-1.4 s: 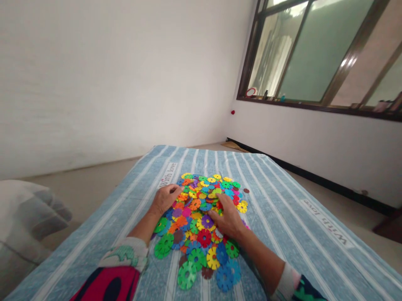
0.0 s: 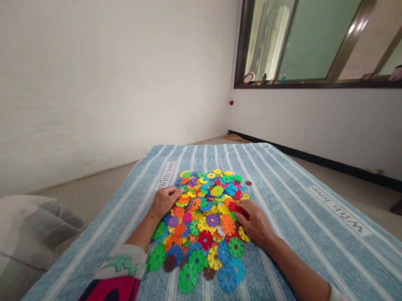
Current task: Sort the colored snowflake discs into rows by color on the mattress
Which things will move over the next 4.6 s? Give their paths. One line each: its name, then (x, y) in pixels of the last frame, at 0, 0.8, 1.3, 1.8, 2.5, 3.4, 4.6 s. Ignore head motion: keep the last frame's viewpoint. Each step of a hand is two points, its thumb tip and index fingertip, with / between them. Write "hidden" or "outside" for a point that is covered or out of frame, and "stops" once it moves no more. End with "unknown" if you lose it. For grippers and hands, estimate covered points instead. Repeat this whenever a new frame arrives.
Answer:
large yellow snowflake disc: hidden hidden hidden hidden hidden (222, 199) (250, 195)
right hand: (237, 214)/(233, 209) (238, 213)/(234, 211) (238, 214)/(234, 212) (238, 214)/(234, 211) (231, 217)/(229, 213) (224, 208)/(226, 213) (257, 192)/(253, 196)

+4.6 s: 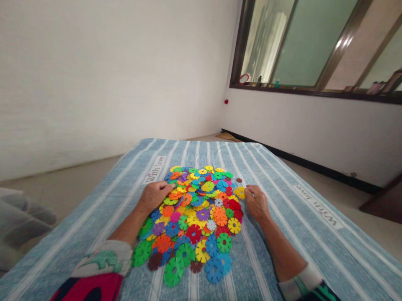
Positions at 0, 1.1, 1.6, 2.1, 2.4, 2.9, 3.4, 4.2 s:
right hand: (247, 189)/(242, 193) (246, 197)/(242, 193) (246, 197)/(243, 189) (245, 198)/(243, 190) (245, 197)/(243, 190) (244, 198)/(243, 190) (241, 198)/(241, 191) (215, 172)/(215, 170)

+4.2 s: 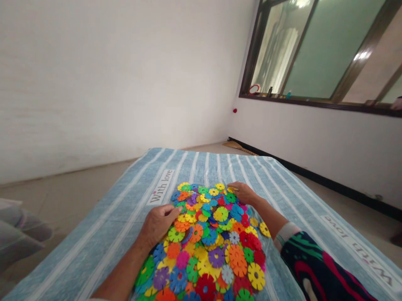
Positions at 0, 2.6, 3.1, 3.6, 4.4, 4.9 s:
right hand: (229, 191)/(228, 188) (251, 176)/(253, 173) (252, 177)/(255, 174) (253, 179)/(256, 176) (252, 201)/(249, 199) (255, 204)/(251, 204)

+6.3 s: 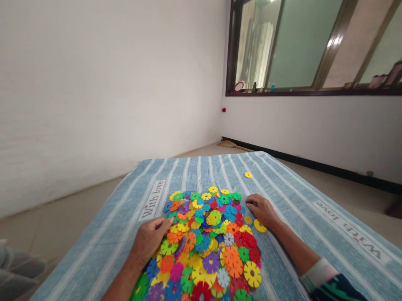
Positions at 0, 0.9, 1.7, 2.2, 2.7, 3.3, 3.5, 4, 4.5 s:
green snowflake disc: (236, 196) (236, 196) (231, 197) (227, 198) (228, 198) (227, 197) (228, 198) (228, 196) (237, 177)
right hand: (249, 205)/(246, 205) (240, 200)/(237, 191) (231, 199)/(228, 189) (226, 205)/(220, 194) (226, 204)/(222, 191) (225, 206)/(221, 191) (227, 206)/(222, 193) (228, 202)/(223, 190) (235, 176)/(236, 172)

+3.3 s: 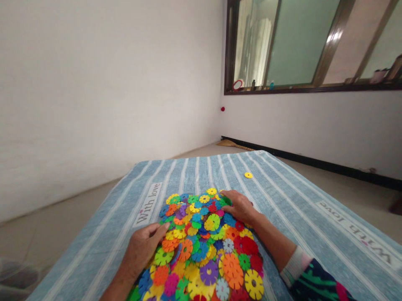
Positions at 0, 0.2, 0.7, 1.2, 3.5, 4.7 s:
green snowflake disc: (226, 200) (227, 201) (227, 198) (236, 178) stops
right hand: (224, 209)/(220, 193) (226, 209)/(221, 195) (227, 205)/(222, 192) (234, 177)/(235, 173) (229, 198)/(225, 192) outside/(236, 299)

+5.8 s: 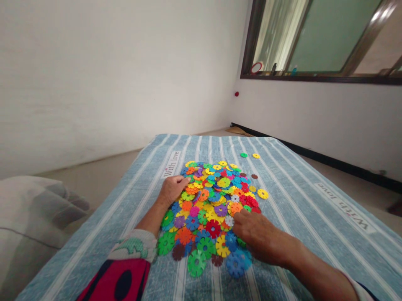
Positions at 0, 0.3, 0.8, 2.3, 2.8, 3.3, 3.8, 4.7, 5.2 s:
large green snowflake disc: (197, 263) (197, 263) (197, 263) (197, 263) (197, 263) (197, 263) (227, 220) (257, 178) (262, 180)
left hand: (189, 180)/(184, 189) (189, 179)/(185, 188) (183, 173)/(180, 181) (185, 173)/(183, 182) stops
right hand: (243, 236)/(239, 240) (244, 236)/(238, 240) (239, 243)/(231, 239) (200, 261)/(205, 262) (211, 256)/(200, 253) (206, 271)/(193, 268) (191, 288)/(195, 283) (256, 183)/(247, 175) (266, 184)/(259, 173)

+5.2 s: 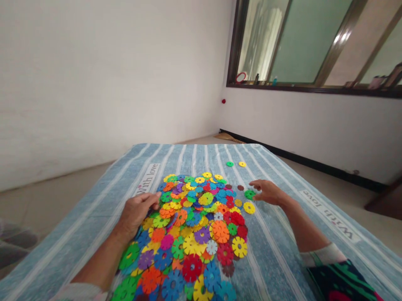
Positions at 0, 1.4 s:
large green snowflake disc: (250, 194) (228, 163)
right hand: (254, 198)/(247, 186) (227, 164)/(229, 162)

